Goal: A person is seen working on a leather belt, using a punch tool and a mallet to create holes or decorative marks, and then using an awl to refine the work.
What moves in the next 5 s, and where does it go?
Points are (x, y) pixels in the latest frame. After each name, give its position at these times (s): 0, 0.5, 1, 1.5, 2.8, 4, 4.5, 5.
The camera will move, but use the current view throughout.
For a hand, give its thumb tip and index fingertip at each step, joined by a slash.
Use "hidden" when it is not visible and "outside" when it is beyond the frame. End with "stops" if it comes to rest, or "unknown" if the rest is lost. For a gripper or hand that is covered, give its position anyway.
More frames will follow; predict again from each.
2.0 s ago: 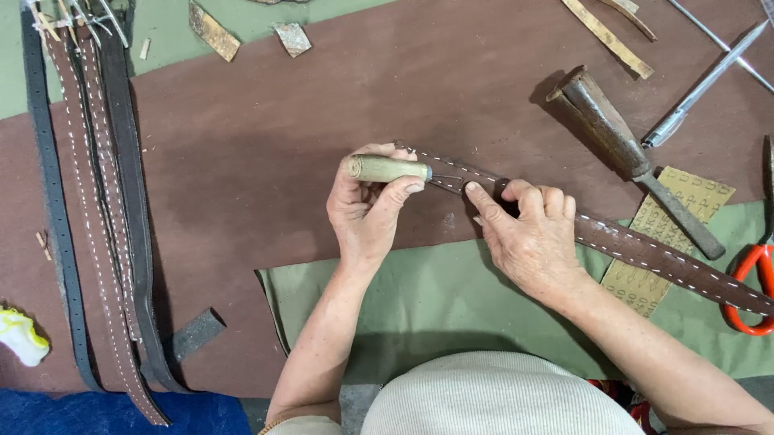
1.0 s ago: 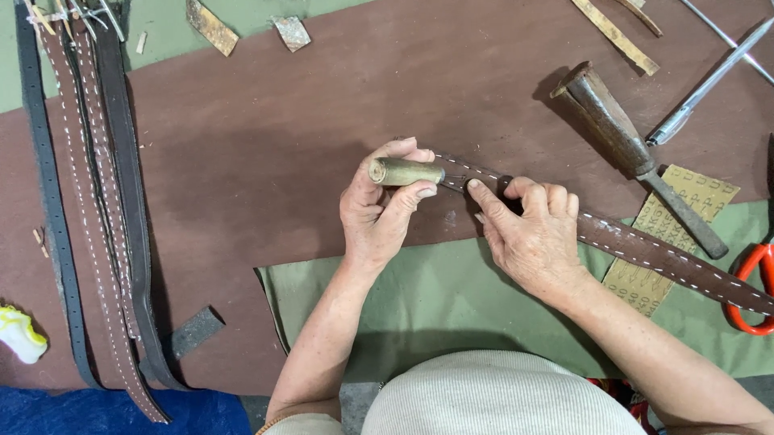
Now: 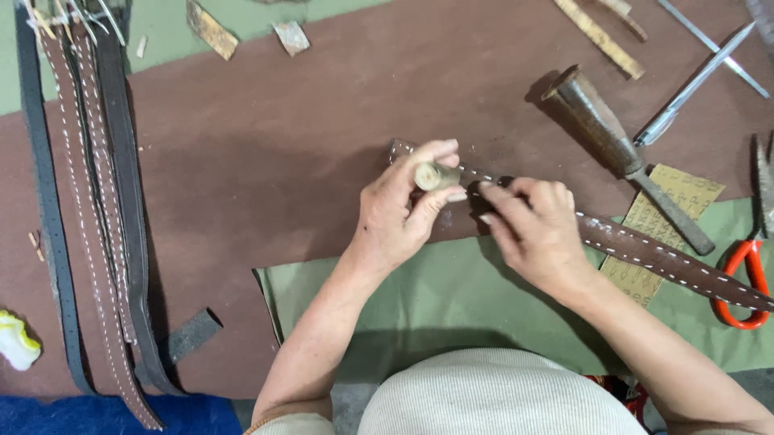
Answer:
wooden-handled awl punch: (440, 178) (454, 185) (457, 182) (450, 182) (514, 91) (306, 151) (384, 185) (399, 186)
heavy socket chisel used as a mallet: (617, 147) (610, 145) (620, 142) (633, 113) (670, 97) stops
brown white-stitched leather belt strap: (597, 233) (560, 236) (560, 236) (560, 236) (607, 227) (586, 222) stops
left hand: (461, 188)/(449, 142) (473, 199)/(469, 166) (475, 199)/(473, 166) (470, 195)/(467, 161) (522, 116)/(516, 67) (308, 149)/(273, 117) (394, 191)/(375, 162) (414, 191)/(394, 164)
right hand: (493, 215)/(486, 190) (603, 171)/(635, 134) (704, 133)/(645, 215) (635, 139)/(650, 92) (489, 205)/(478, 183) (486, 206)/(471, 182) (488, 205)/(477, 180) (490, 204)/(479, 179)

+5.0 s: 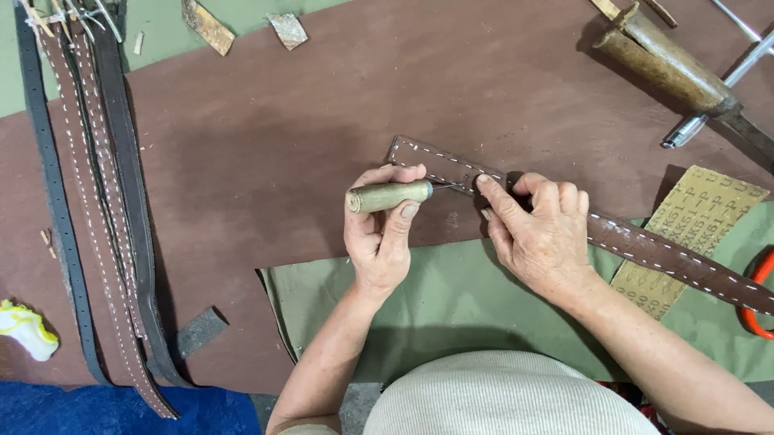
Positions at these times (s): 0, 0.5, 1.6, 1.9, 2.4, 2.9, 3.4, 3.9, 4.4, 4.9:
wooden-handled awl punch: (397, 195) (405, 194) (448, 197) (461, 204) (482, 215) (429, 189) (426, 191) (438, 196) (420, 195) (360, 170)
heavy socket chisel used as a mallet: (699, 92) (699, 92) (688, 92) (488, 209) (590, 237) (642, 101) (661, 94) stops
brown white-stitched leather belt strap: (602, 232) (601, 231) (568, 252) (568, 252) (568, 252) (568, 252) (604, 239) (602, 225) stops
left hand: (412, 200)/(391, 171) (421, 196)/(403, 169) (458, 206)/(454, 180) (462, 213)/(449, 221) (475, 218)/(485, 192) (443, 199)/(439, 184) (462, 195)/(425, 178) (457, 204)/(456, 164) (455, 201)/(420, 177) (373, 173)/(343, 155)
right hand: (496, 208)/(484, 182) (495, 208)/(484, 183) (685, 133)/(721, 67) (516, 217)/(508, 235) (674, 280)/(661, 221) (653, 125)/(663, 88) (495, 206)/(492, 187) (495, 205)/(492, 185) (495, 203)/(492, 185) (496, 199)/(486, 186)

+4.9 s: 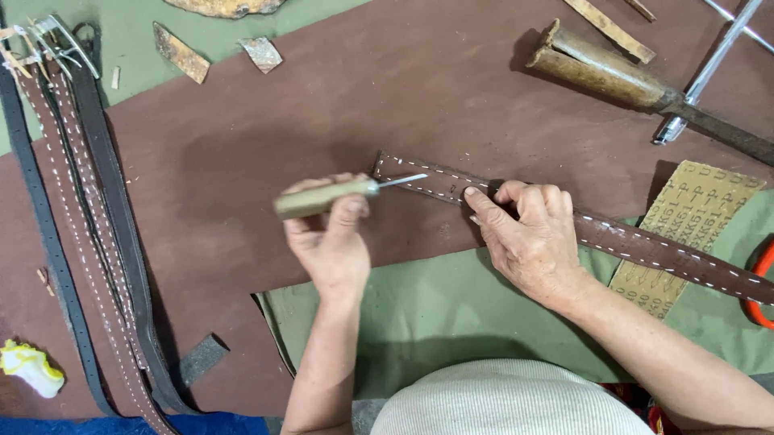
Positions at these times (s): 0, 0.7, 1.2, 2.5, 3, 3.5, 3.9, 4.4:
wooden-handled awl punch: (341, 195) (376, 202) (382, 204) (425, 216) (450, 221) (450, 222) (435, 213) (430, 205)
heavy socket chisel used as a mallet: (643, 93) (643, 93) (643, 93) (591, 106) (609, 217) (533, 223) (658, 120) (631, 133)
brown white-stitched leather belt strap: (590, 231) (587, 230) (586, 231) (561, 246) (561, 246) (561, 246) (561, 246) (598, 233)
left hand: (354, 197)/(322, 181) (396, 205)/(367, 176) (403, 207)/(375, 181) (453, 220)/(427, 200) (470, 232)/(454, 208) (472, 226)/(452, 229) (463, 219)/(440, 198) (458, 213)/(440, 183)
right hand: (483, 210)/(471, 198) (486, 213)/(471, 197) (485, 213)/(472, 196) (618, 137)/(630, 115) (628, 288)/(604, 246) (580, 258)/(621, 275) (669, 149)/(697, 135) (484, 212)/(471, 191)

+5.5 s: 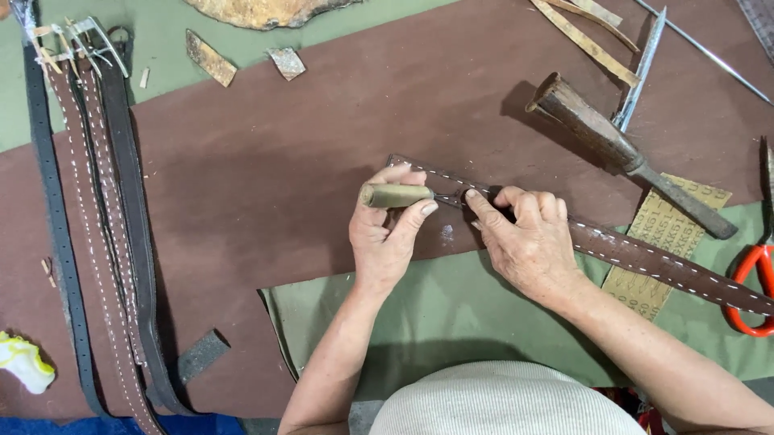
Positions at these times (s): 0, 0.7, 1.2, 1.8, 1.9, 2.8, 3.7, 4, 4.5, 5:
wooden-handled awl punch: (403, 196) (386, 185) (384, 186) (384, 189) (384, 192) (394, 194) (411, 203) (426, 207) (442, 197) (458, 207)
heavy socket chisel used as a mallet: (618, 150) (618, 150) (618, 150) (618, 150) (618, 150) (618, 150) (618, 150) (618, 150) (618, 157) (523, 220)
brown white-stitched leather belt strap: (588, 238) (588, 237) (594, 234) (590, 235) (589, 235) (587, 232) (586, 232) (563, 255) stops
left hand: (430, 204)/(406, 173) (404, 189)/(388, 163) (389, 187)/(372, 164) (397, 193)/(368, 172) (401, 197)/(370, 175) (411, 197)/(379, 175) (440, 204)/(405, 186) (451, 205)/(429, 189) (470, 206)/(449, 190) (482, 218)/(458, 215)
right hand: (483, 218)/(471, 197) (485, 217)/(471, 196) (484, 216)/(471, 195) (483, 218)/(472, 196) (483, 219)/(471, 197) (484, 218)/(471, 197) (484, 218)/(472, 198) (530, 207)/(528, 181) (630, 189)/(646, 158) (590, 265)/(564, 205)

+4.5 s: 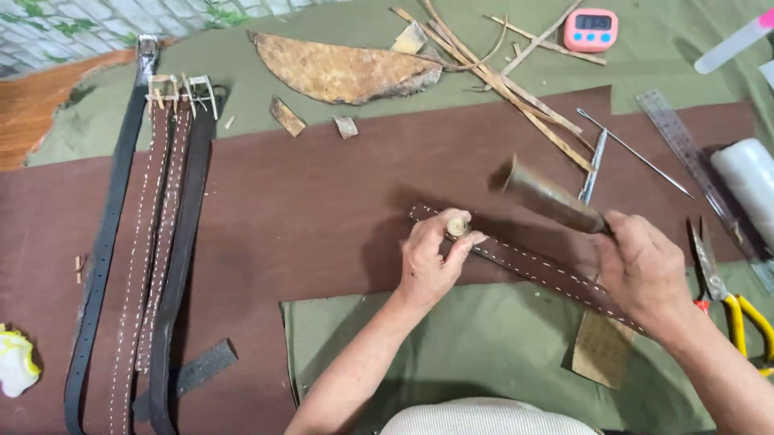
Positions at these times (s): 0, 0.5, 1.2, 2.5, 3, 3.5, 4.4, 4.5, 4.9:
wooden-handled awl punch: (457, 228) (469, 235) (443, 225) (438, 224) (393, 203) (420, 202) stops
heavy socket chisel used as a mallet: (583, 217) (519, 232) (601, 199) (605, 187) stops
brown white-stitched leather belt strap: (532, 266) (532, 266) (532, 266) (562, 252) stops
left hand: (478, 237)/(463, 223) (486, 245)/(469, 241) (458, 234)/(450, 212) (462, 232)/(440, 212) (402, 207)/(388, 179) (429, 213)/(411, 173) (434, 208)/(413, 171) stops
right hand: (593, 243)/(602, 220) (565, 272)/(546, 220) (611, 228)/(620, 203) (482, 247)/(476, 231) stops

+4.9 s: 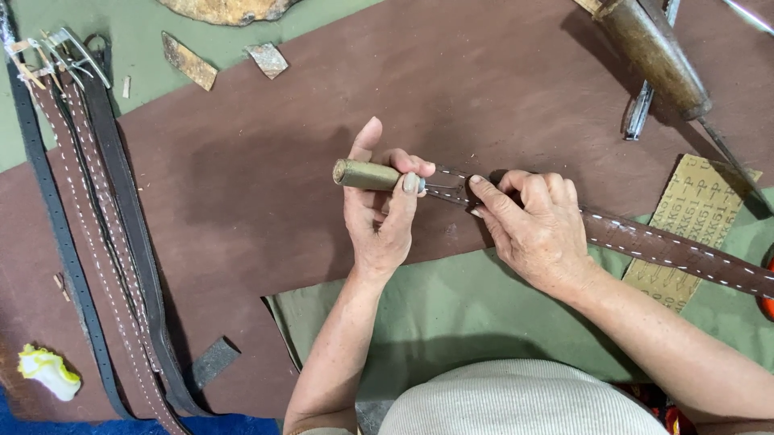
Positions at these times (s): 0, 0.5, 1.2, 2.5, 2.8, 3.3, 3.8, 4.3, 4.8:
wooden-handled awl punch: (387, 178) (390, 182) (383, 178) (439, 190) (448, 197) (437, 187) (430, 192) (423, 178) (423, 201)
heavy socket chisel used as a mallet: (685, 92) (685, 92) (685, 92) (741, 128) (540, 214) (574, 158) (660, 152) stops
brown white-stitched leather belt strap: (601, 230) (601, 229) (601, 228) (585, 252) (585, 252) (585, 252) (585, 252) (601, 231) (599, 226)
left hand: (409, 177)/(371, 126) (415, 179)/(378, 131) (404, 175)/(381, 160) (469, 196)/(451, 186) (478, 202)/(454, 183) (473, 196)/(445, 198) (448, 205)/(439, 161) (462, 186)/(421, 164) (451, 206)/(439, 171)
right hand: (484, 204)/(474, 182) (484, 204)/(473, 182) (484, 204)/(474, 183) outside (616, 252)/(633, 219) (615, 201)/(623, 164) (558, 191)/(564, 169) (480, 203)/(478, 180) (479, 203)/(474, 177)

